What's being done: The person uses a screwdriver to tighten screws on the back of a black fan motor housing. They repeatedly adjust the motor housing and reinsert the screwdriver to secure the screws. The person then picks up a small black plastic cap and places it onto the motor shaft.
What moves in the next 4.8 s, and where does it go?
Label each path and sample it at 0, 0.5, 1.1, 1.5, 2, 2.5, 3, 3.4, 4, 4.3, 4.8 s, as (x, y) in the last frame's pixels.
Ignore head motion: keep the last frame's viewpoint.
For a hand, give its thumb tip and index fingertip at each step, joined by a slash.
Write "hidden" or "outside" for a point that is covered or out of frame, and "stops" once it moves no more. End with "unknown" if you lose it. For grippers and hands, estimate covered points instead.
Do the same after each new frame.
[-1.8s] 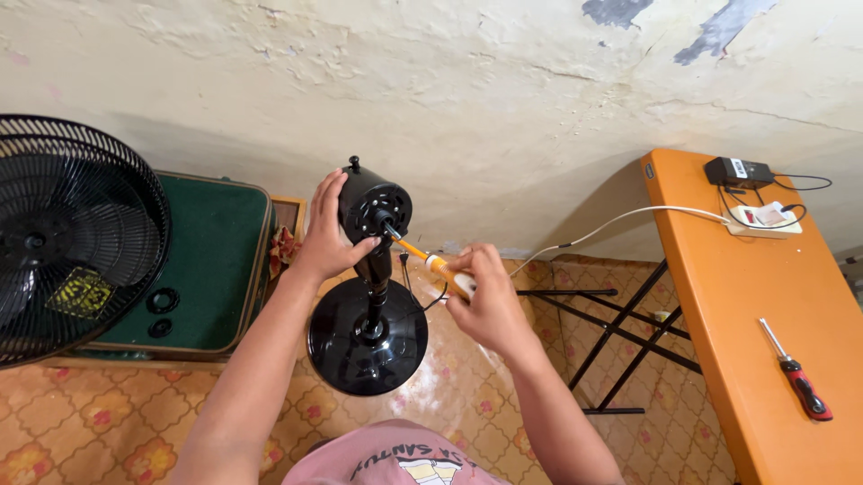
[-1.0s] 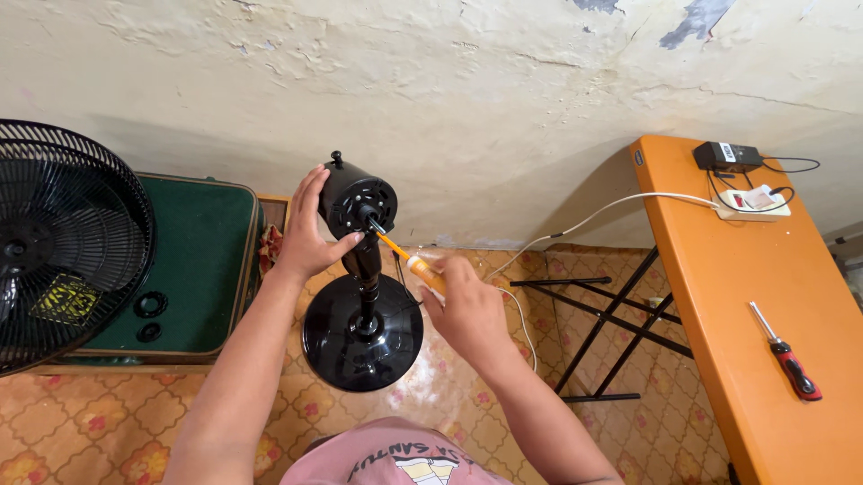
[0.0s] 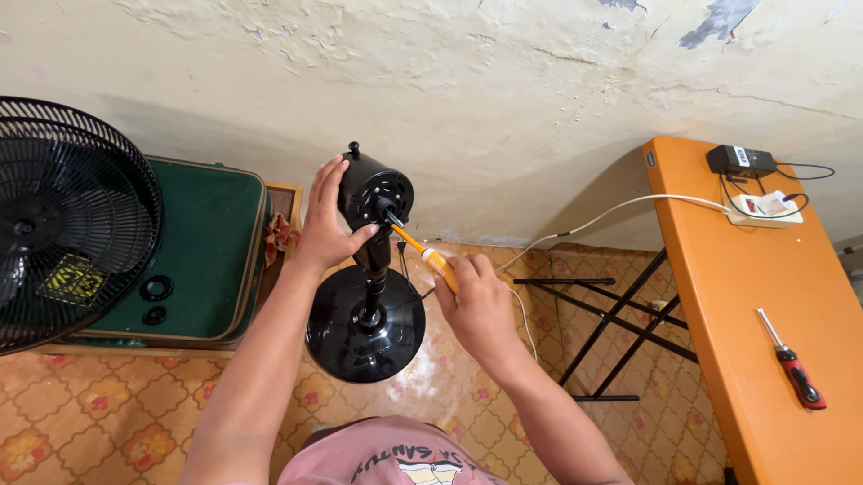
yellow and white screwdriver: (429, 255) (429, 251) (423, 249) (413, 263) (422, 254) (426, 255) (425, 256) (421, 254) (419, 255) (439, 257) (432, 255)
black fan motor housing on stand: (375, 193) (373, 191) (371, 190) (381, 191) (399, 192) stops
left hand: (373, 227)/(346, 163) (372, 229)/(343, 161) (369, 226)/(344, 159) (372, 228)/(365, 156) (387, 225)/(386, 154) (383, 223)/(378, 153) stops
right hand: (439, 281)/(450, 261) (448, 282)/(452, 262) (430, 282)/(435, 262) (415, 295)/(422, 275) (420, 283)/(431, 264) (428, 276)/(436, 265) (434, 286)/(435, 268) (421, 273)/(427, 257) (422, 281)/(424, 264) (443, 285)/(450, 268) (437, 284)/(445, 265)

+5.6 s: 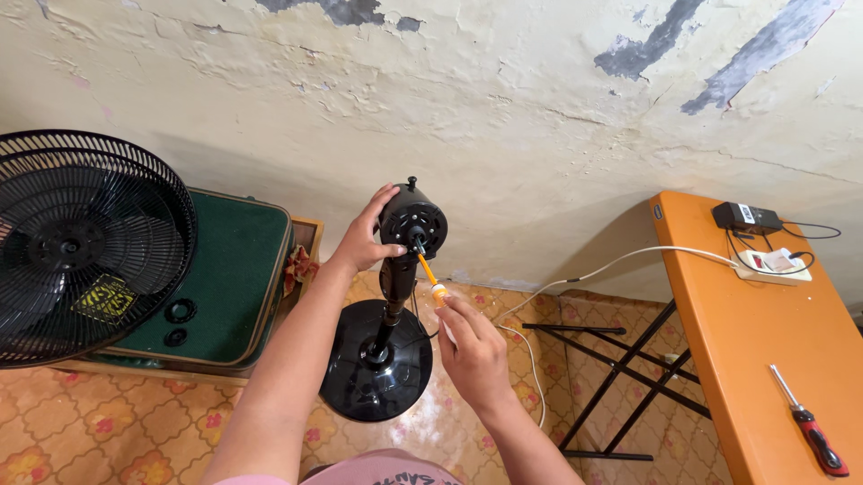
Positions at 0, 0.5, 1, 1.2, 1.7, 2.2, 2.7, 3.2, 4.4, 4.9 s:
yellow and white screwdriver: (438, 288) (439, 295) (445, 294) (450, 290) (451, 290) (453, 287) (458, 295) (452, 287) (446, 295) (459, 295)
left hand: (402, 253)/(398, 188) (402, 253)/(393, 189) (400, 255)/(389, 191) (405, 255)/(390, 193) (402, 253)/(385, 192) (399, 237)/(384, 200) (397, 242)/(384, 204) (394, 239)/(383, 201) (390, 237)/(382, 198) (390, 232)/(381, 190)
right hand: (441, 321)/(442, 307) (446, 333)/(438, 325) (453, 330)/(450, 325) (455, 321)/(461, 313) (458, 322)/(458, 311) (459, 306)/(471, 296) (463, 304)/(473, 300) (456, 301)/(467, 292) (445, 323)/(459, 305) (459, 317)/(471, 296)

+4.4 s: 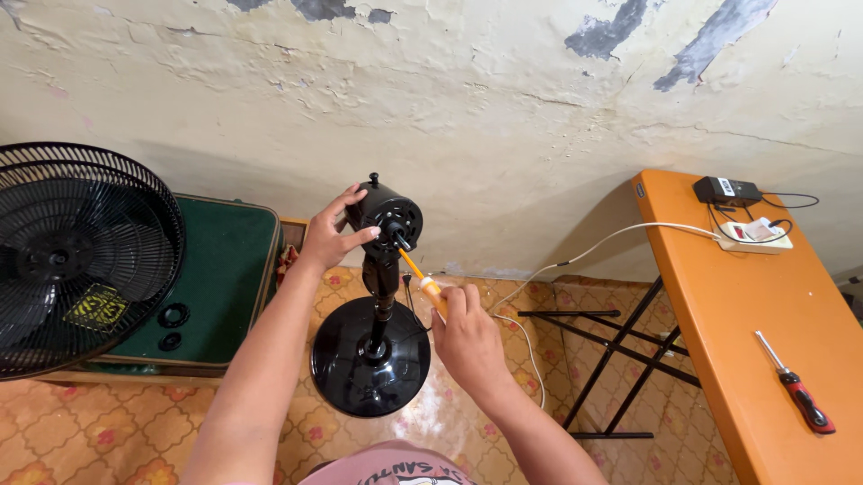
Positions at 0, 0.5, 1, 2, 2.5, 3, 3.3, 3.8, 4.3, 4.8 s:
yellow and white screwdriver: (427, 283) (440, 283) (470, 300) (252, 305) (205, 281) (201, 284) (201, 284) (199, 294) stops
black plastic ring cap: (173, 315) (173, 315) (173, 315) (173, 315) (173, 315) (173, 315) (168, 327) (176, 329) (177, 327) (326, 307)
left hand: (374, 232)/(364, 194) (374, 227)/(362, 186) (384, 238)/(370, 200) (195, 385)/(186, 373) (174, 370)/(161, 357) (202, 336)/(183, 328) (197, 336)/(186, 334) (202, 338)/(191, 334) (200, 338)/(188, 336) (326, 318)/(328, 312)
right hand: (431, 313)/(444, 294) (446, 306)/(456, 285) (473, 321)/(476, 303) (261, 315)/(271, 304) (217, 301)/(225, 275) (224, 308)/(229, 284) (225, 309)/(232, 289) (237, 312)/(242, 290) (306, 318)/(304, 301) (335, 332)/(342, 286)

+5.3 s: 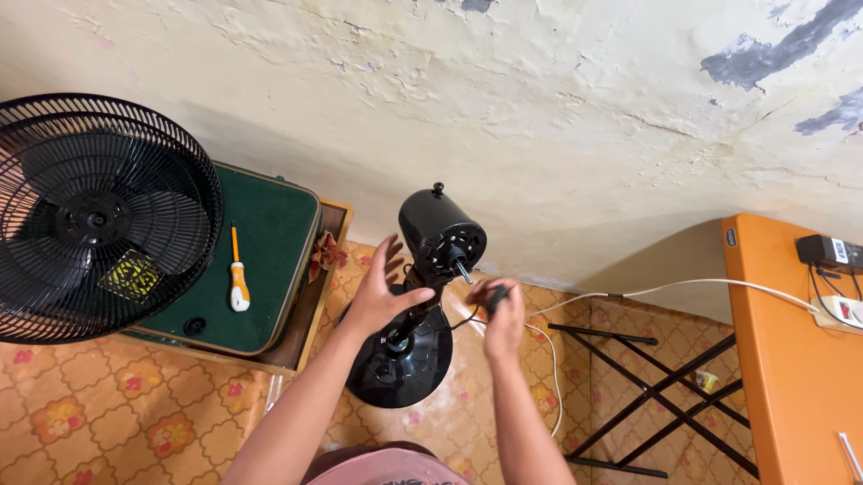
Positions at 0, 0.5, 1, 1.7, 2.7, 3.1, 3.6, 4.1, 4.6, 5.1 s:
black fan motor housing on stand: (441, 233) (444, 229) (459, 232) (460, 231) (454, 235) (451, 220) stops
black plastic ring cap: (495, 298) (497, 274) hidden hidden hidden (473, 317) (329, 321) (279, 298) (268, 303) (260, 319)
black wire fan grille: (85, 218) (85, 218) (85, 218) (85, 218) (85, 218) (85, 218) (85, 218) (85, 218) (85, 218) (105, 238)
left hand: (426, 292)/(392, 236) (443, 276)/(396, 211) (442, 280)/(420, 207) (442, 279)/(426, 201) (438, 278)/(422, 207) (412, 303)/(395, 237) (256, 337)/(244, 318) (259, 312)/(240, 301) (210, 315)/(207, 321) (84, 353)/(72, 360)
right hand: (499, 294)/(491, 287) (501, 270)/(496, 257) (465, 278)/(479, 215) (459, 279)/(479, 202) (452, 277)/(476, 206) (442, 317)/(478, 289) (315, 330)/(321, 310) (273, 312)/(275, 287) (267, 320)/(271, 288) (228, 271)/(252, 264)

